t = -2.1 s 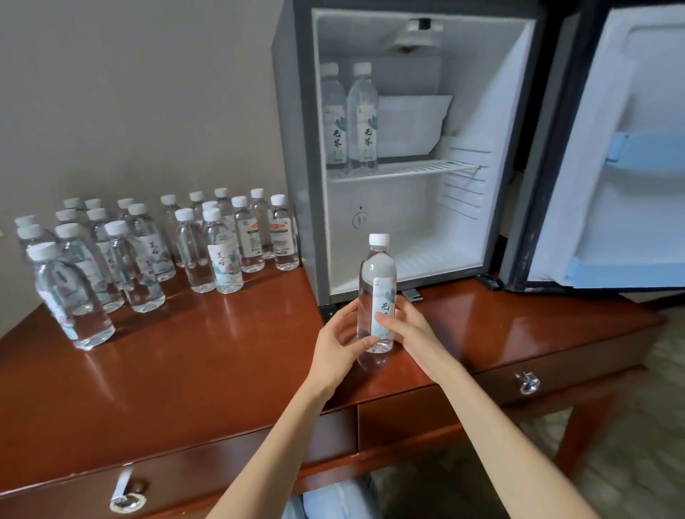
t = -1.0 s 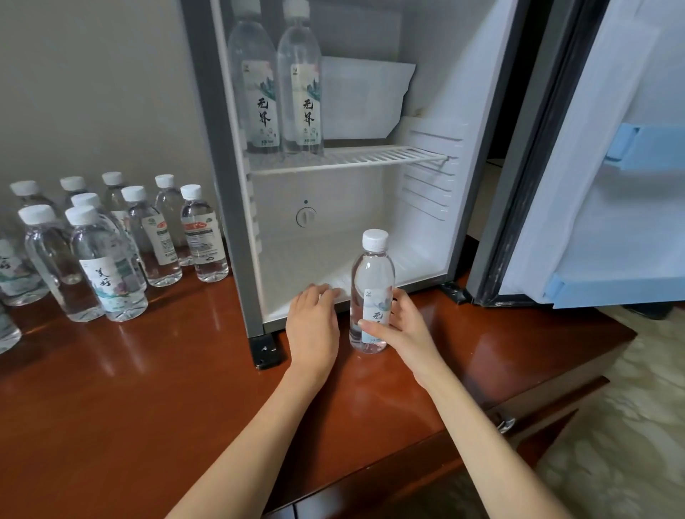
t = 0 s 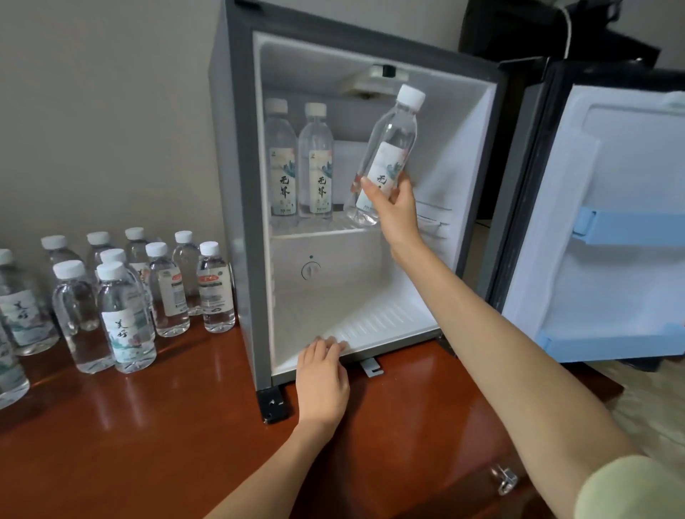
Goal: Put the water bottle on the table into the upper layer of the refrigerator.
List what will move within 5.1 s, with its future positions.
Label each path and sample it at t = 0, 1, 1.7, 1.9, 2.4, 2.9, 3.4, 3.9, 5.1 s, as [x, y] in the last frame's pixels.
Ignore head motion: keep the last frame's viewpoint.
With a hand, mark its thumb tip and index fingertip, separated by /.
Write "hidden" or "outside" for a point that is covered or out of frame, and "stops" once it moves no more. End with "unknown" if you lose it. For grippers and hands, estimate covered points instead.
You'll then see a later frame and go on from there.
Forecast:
clear water bottle with white cap: [384, 158] [352, 166] stops
clear water bottle with white cap: [215, 288] [215, 288] [215, 288] [215, 288] [215, 288] [215, 288] [215, 288] [215, 288] [205, 305]
left hand: [333, 369]/[343, 350] [330, 371]/[343, 340] [331, 382]/[343, 351] [331, 376]/[343, 344] [324, 393]/[338, 356] [249, 436]/[262, 402] [103, 456]/[116, 417] [146, 394]/[160, 352] [217, 341]/[198, 319]
right hand: [360, 184]/[379, 172] [342, 193]/[355, 185] [336, 191]/[353, 187] [336, 191]/[370, 185] [356, 240]/[365, 220] [291, 384]/[283, 374] [186, 424]/[174, 425] [193, 347]/[213, 330] [224, 325]/[237, 311]

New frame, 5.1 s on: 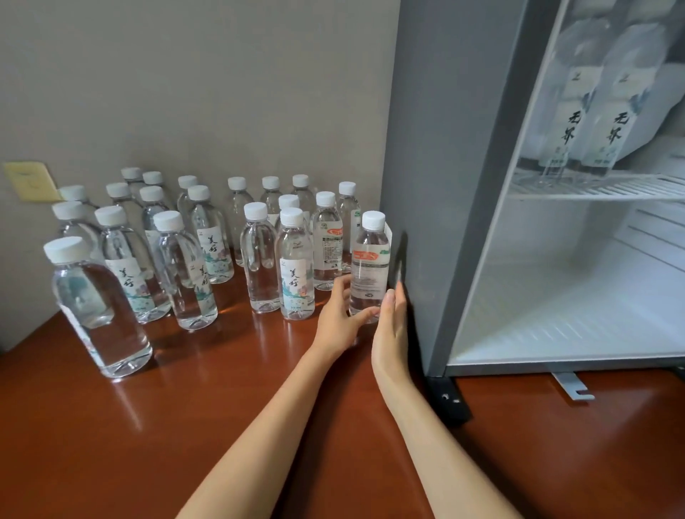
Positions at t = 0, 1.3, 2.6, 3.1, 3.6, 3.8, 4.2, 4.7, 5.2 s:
clear water bottle with white cap: [369, 268] [354, 326] [565, 404] [665, 374] outside outside outside outside [673, 94]
left hand: [376, 309]/[357, 280] [383, 387]/[339, 327] [519, 437]/[508, 388] [538, 375]/[542, 342] [549, 361]/[557, 350] [545, 363]/[557, 352] [544, 366]/[560, 354] [537, 369]/[559, 351] [536, 369]/[557, 352]
right hand: [391, 294]/[399, 279] [390, 339]/[373, 336] [547, 393]/[525, 381] [639, 372]/[627, 370] outside/[671, 284] outside outside/[679, 121] [657, 148]/[666, 122] [634, 147]/[636, 130]

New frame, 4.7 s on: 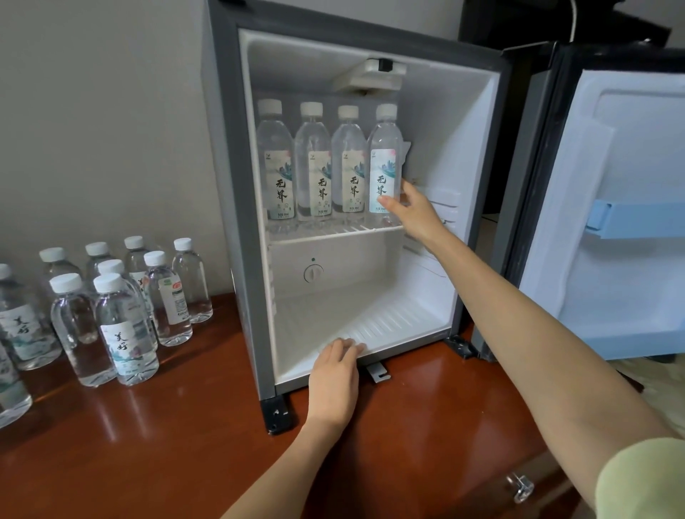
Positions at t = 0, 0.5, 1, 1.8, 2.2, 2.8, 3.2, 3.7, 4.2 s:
clear water bottle with white cap: [166, 299] [166, 299] [166, 299] [166, 299] [166, 299] [166, 299] [169, 294] [172, 317] [161, 351]
left hand: [347, 366]/[360, 348] [347, 366]/[360, 348] [339, 379]/[355, 354] [87, 487]/[92, 445] [123, 442]/[136, 408] [142, 389]/[151, 344] [144, 392]/[152, 347] [151, 384]/[151, 345] [148, 382]/[174, 363]
right hand: [379, 197]/[385, 179] [375, 195]/[379, 183] [384, 215]/[397, 200] [183, 455]/[161, 459] [181, 414]/[169, 407] [167, 347]/[184, 314] [157, 327]/[186, 309] [171, 356]/[194, 328] [169, 386]/[190, 354]

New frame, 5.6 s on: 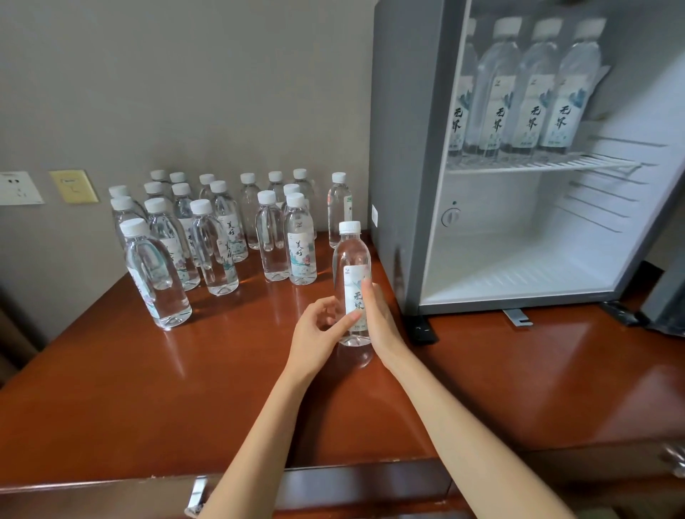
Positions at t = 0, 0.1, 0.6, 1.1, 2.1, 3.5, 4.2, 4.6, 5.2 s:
clear water bottle with white cap: [352, 284] [351, 288] [365, 308] [482, 314] [577, 287] [637, 87] [623, 92] [621, 92] [610, 91]
left hand: [360, 311]/[347, 304] [357, 312]/[348, 311] [374, 336]/[370, 320] [482, 340]/[473, 360] [508, 307]/[513, 292] [503, 315]/[514, 291] [506, 312]/[515, 286] [504, 319]/[515, 295] [505, 317]/[516, 293]
right hand: [362, 279]/[349, 284] [362, 286]/[353, 290] [367, 309]/[362, 305] [471, 312]/[459, 309] [537, 301]/[561, 292] [593, 124]/[627, 116] [589, 126]/[613, 129] [583, 131]/[607, 132] [578, 128]/[603, 124]

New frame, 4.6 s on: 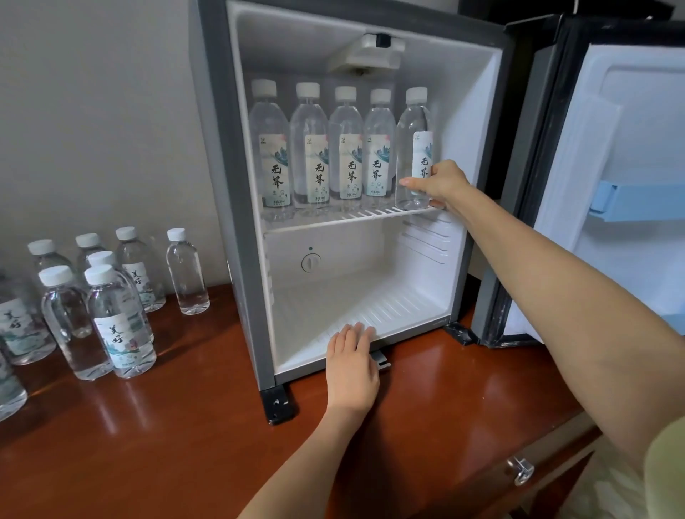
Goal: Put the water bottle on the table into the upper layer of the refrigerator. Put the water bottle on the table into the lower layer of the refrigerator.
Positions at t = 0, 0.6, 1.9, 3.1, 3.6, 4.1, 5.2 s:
left hand: [364, 366]/[370, 338] [364, 364]/[371, 336] [362, 358]/[370, 326] [248, 444]/[264, 421] [206, 458]/[224, 434] [42, 501]/[60, 462] [114, 365]/[99, 343]
right hand: [396, 181]/[416, 180] [393, 177]/[412, 173] [401, 181]/[419, 183] [316, 395]/[303, 392] [265, 422]/[251, 420] [144, 437]/[141, 425] [113, 334]/[124, 319]

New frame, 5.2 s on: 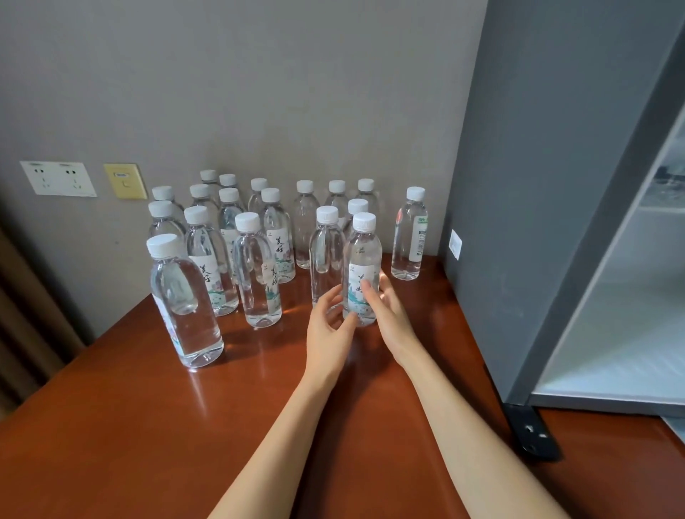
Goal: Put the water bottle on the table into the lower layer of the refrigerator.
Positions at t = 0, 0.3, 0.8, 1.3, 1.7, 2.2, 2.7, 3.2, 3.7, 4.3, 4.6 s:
clear water bottle with landscape label: [362, 270] [362, 270] [362, 280] [377, 292] [381, 306] [386, 332] [404, 372] [420, 401] [551, 411] [663, 406] [670, 395]
left hand: [352, 312]/[341, 286] [354, 314]/[344, 286] [347, 298]/[351, 290] [359, 308]/[360, 295] [366, 319]/[363, 307] [384, 353]/[371, 331] [396, 399]/[392, 374] [407, 424]/[406, 393] [488, 434]/[492, 414] [569, 403]/[500, 346] [542, 381]/[496, 343]
right hand: [358, 282]/[360, 269] [363, 280]/[362, 280] [363, 278]/[355, 300] [386, 287]/[375, 287] [388, 302]/[375, 303] [396, 329]/[388, 324] [411, 368]/[403, 353] [409, 414]/[407, 380] [539, 423]/[528, 399] [633, 420]/[632, 402] [649, 421]/[634, 388]

